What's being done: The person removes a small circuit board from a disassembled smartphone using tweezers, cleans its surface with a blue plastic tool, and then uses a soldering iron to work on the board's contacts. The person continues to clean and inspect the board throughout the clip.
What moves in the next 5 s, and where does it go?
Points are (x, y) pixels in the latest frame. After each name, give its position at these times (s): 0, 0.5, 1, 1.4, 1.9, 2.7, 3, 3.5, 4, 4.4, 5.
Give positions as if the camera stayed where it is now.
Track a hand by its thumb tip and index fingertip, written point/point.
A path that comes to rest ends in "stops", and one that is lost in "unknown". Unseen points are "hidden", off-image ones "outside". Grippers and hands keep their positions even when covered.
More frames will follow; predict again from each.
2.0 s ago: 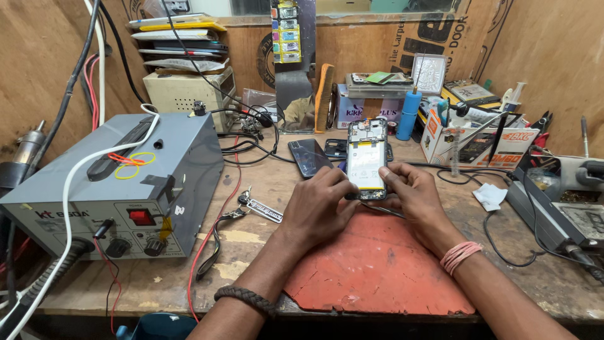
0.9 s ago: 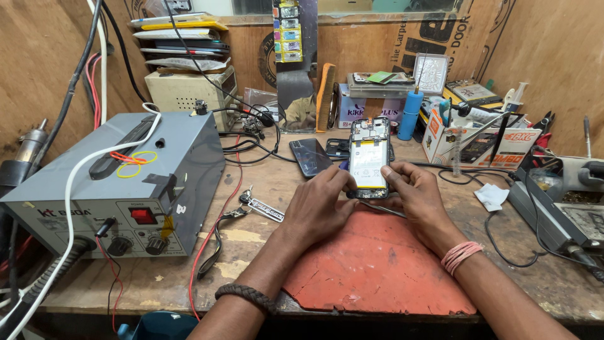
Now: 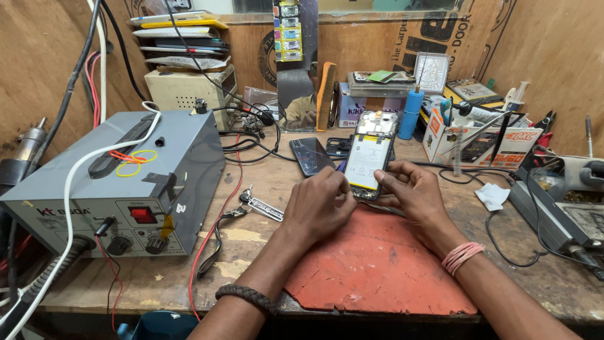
opened smartphone with exposed battery: (371, 154) (380, 158) (380, 158) (387, 154) (375, 154) (309, 152) (315, 154) (323, 160) (323, 161) (326, 161) (323, 153)
curved metal tweezers: (383, 209) (383, 209) (383, 209) (383, 209) (383, 209) (381, 190) (374, 190) (368, 196) (367, 197) (364, 199) (374, 193)
small circuit board: hidden hidden hidden hidden hidden (324, 183) (329, 183) (334, 188) stops
left hand: (348, 194)/(341, 195) (341, 189)/(332, 188) (346, 196)/(330, 188) (344, 184)/(328, 175) (344, 169)/(333, 156) (313, 160)/(307, 157) (316, 161)/(310, 160) (325, 165)/(322, 165) (326, 165)/(324, 165) (325, 165)/(325, 166) (324, 164)/(318, 157)
right hand: (380, 174)/(378, 170) (369, 190)/(372, 169) (367, 192)/(371, 172) (374, 182)/(378, 164) (371, 184)/(373, 164) (368, 188)/(369, 180) (363, 191)/(359, 178) (358, 200)/(349, 183) (354, 204)/(347, 188) (358, 203)/(355, 191) (362, 198)/(366, 186)

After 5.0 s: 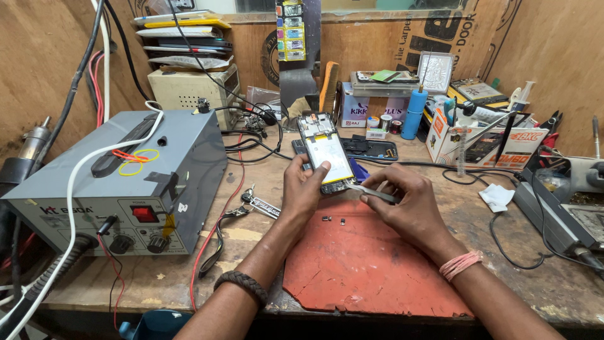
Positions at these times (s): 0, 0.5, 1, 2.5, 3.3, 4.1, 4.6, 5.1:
opened smartphone with exposed battery: (325, 153) (325, 147) (330, 147) (324, 152) (348, 154) (303, 154) (321, 167) (325, 167)
curved metal tweezers: (376, 194) (374, 193) (373, 189) (380, 220) (386, 217) stops
small circuit board: (339, 186) (336, 186) (339, 187) (344, 218) stops
left hand: (325, 164)/(319, 158) (325, 160)/(320, 152) (329, 160)/(325, 152) (320, 159)/(319, 156) (343, 168)/(341, 158) (301, 157)/(303, 158) (309, 163)/(318, 169) (315, 166)/(305, 155)
right hand: (364, 199)/(368, 187) (363, 197)/(365, 186) (363, 194)/(361, 179) (386, 194)/(389, 196) (365, 201)/(362, 175) (399, 171)/(394, 161) (391, 178)/(392, 164) (390, 179)/(397, 161)

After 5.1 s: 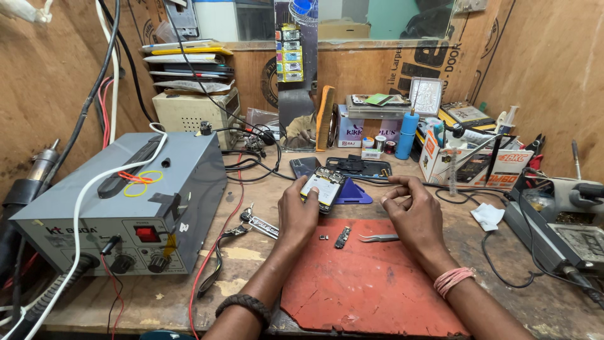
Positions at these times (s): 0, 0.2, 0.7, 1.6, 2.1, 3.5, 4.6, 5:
small circuit board: (343, 237) (343, 237) (343, 237) (343, 237) (343, 237) (342, 236) (345, 201) (344, 205)
blue plastic toothbrush: hidden hidden hidden hidden (431, 123) (389, 179) (399, 213) (389, 216)
left hand: (314, 187)/(304, 176) (314, 187)/(303, 178) (331, 201)/(303, 185) (327, 201)/(323, 192) (328, 202)/(325, 192) (347, 205)/(343, 205) (338, 205)/(339, 193) (338, 208)/(344, 203)
right hand: (386, 200)/(392, 182) (385, 200)/(392, 183) (381, 201)/(387, 187) (421, 135)/(424, 130) (426, 145)/(428, 116) (373, 180)/(371, 171) (369, 203)/(378, 208) (359, 212)/(366, 214)

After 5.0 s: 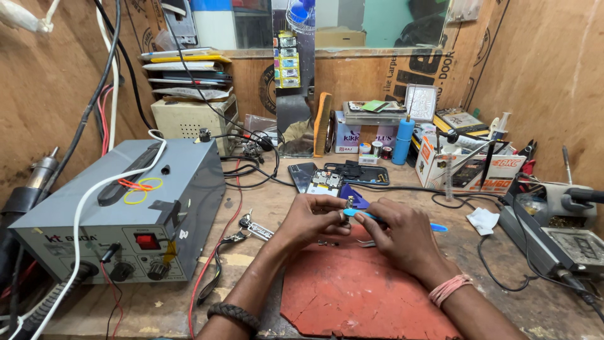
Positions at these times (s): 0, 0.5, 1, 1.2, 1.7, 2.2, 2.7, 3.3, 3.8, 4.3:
small circuit board: (346, 210) (345, 204) (349, 211) (351, 212) (354, 215) (334, 198) (343, 212) hidden hidden (347, 205)
blue plastic toothbrush: (392, 220) (397, 219) (393, 220) (397, 218) (400, 215) (399, 211) (383, 221) (396, 212) stops
left hand: (341, 213)/(346, 207) (339, 210)/(342, 202) (344, 214)/(348, 207) (347, 214)/(352, 209) (346, 224)/(351, 207) (333, 199)/(331, 191) (348, 208)/(350, 203) (346, 206)/(339, 210) (361, 209)/(361, 209) (354, 207)/(353, 209)
right hand: (361, 217)/(368, 218) (363, 215)/(372, 216) (362, 215)/(368, 214) (368, 205)/(372, 207) (369, 203)/(378, 205) (378, 199)/(380, 200) (366, 220)/(363, 210) (372, 202)/(378, 203) (372, 205)/(379, 214) (373, 204)/(380, 211)

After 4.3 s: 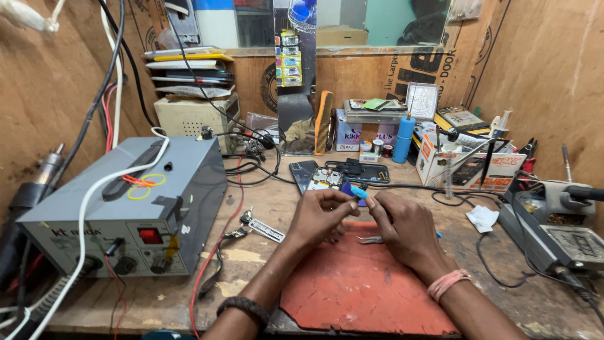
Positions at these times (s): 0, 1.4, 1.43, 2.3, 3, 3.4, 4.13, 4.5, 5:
small circuit board: (346, 202) (362, 165) (360, 165) (364, 196) (360, 200) (360, 196) (359, 202) (368, 211) (367, 209)
blue plastic toothbrush: (394, 212) (369, 242) (372, 240) (399, 222) (400, 216) (401, 214) (400, 210) (396, 215) (402, 222)
left hand: (352, 205)/(352, 207) (359, 168)/(357, 173) (357, 168)/(356, 171) (356, 208)/(358, 194) (356, 207)/(359, 196) (355, 206)/(358, 195) (345, 202)/(348, 196) (363, 219)/(364, 207) (365, 216)/(368, 207)
right hand: (371, 201)/(378, 209) (333, 243)/(321, 205) (337, 245)/(332, 201) (374, 209)/(384, 218) (381, 203)/(388, 212) (382, 201)/(390, 211) (380, 205)/(390, 211) (376, 212)/(382, 206) (378, 209)/(387, 220)

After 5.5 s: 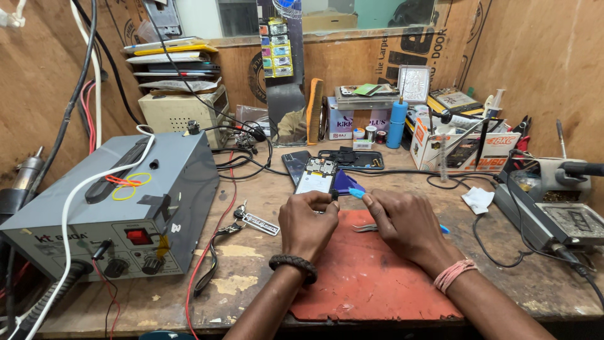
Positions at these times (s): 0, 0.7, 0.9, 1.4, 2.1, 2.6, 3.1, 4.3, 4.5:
small circuit board: (334, 195) (341, 193) (344, 198) (354, 191) (355, 188) (353, 191) (358, 189) (352, 190) (349, 189)
blue plastic toothbrush: (396, 211) (394, 208) (393, 210) (386, 212) (388, 212) (398, 209) (389, 212) (397, 197) (402, 198)
left hand: (334, 203)/(330, 199) (340, 196)/(337, 192) (341, 198)/(340, 185) (347, 197)/(350, 185) (349, 198)/(352, 185) (347, 198)/(354, 187) (347, 197)/(356, 188) (343, 196)/(348, 189) (338, 193)/(344, 184)
right hand: (367, 197)/(379, 210) (369, 197)/(380, 208) (369, 199)/(379, 208) (366, 201)/(373, 206) (367, 201)/(369, 207) (372, 193)/(378, 203) (370, 201)/(372, 206) (385, 186)/(384, 185) (380, 187)/(384, 190)

